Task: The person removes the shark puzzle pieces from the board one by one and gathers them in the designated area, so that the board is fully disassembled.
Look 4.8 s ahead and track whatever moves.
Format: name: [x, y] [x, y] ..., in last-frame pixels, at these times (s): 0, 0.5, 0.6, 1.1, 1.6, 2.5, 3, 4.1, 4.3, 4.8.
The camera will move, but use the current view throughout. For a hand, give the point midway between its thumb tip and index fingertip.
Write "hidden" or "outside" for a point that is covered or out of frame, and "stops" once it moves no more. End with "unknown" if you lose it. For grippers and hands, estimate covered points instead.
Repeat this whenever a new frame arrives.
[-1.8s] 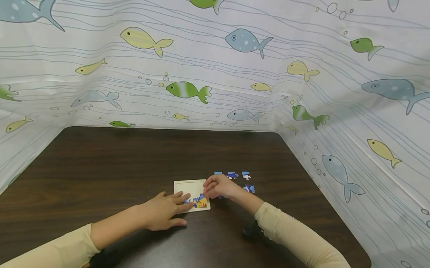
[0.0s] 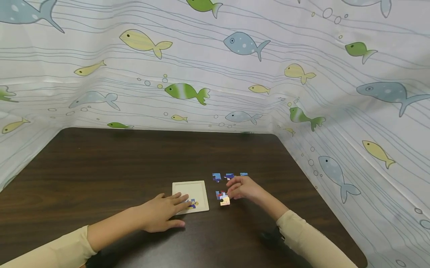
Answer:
blue and orange corner puzzle piece: [224, 199] [243, 200] [246, 201] [253, 203] stops
right hand: [224, 192] [243, 193] [246, 194] [251, 197] [251, 196] [216, 192] [194, 198] [191, 198] [192, 199] [200, 197]

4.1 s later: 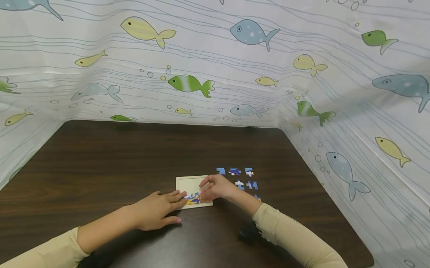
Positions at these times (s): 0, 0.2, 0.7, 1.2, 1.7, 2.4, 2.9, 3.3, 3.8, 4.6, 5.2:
blue, white and yellow edge puzzle piece: [195, 199] [195, 198] [201, 198] [219, 195] [238, 199] [242, 202] stops
right hand: [195, 194] [196, 194] [204, 193] [223, 190] [242, 196] [246, 197] [247, 198] [247, 198] [235, 192] [193, 192] [184, 192]

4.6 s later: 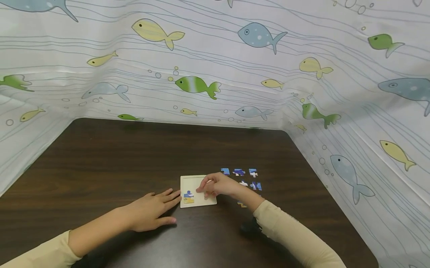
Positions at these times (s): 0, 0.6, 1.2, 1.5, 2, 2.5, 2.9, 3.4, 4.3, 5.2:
blue and yellow corner puzzle piece: [189, 197] [189, 197] [188, 197] [188, 198] [188, 197] [188, 197] [201, 192] [227, 196] [235, 205] [231, 206]
right hand: [198, 191] [190, 191] [187, 190] [187, 191] [188, 192] [186, 191] [200, 187] [226, 191] [234, 199] [232, 199]

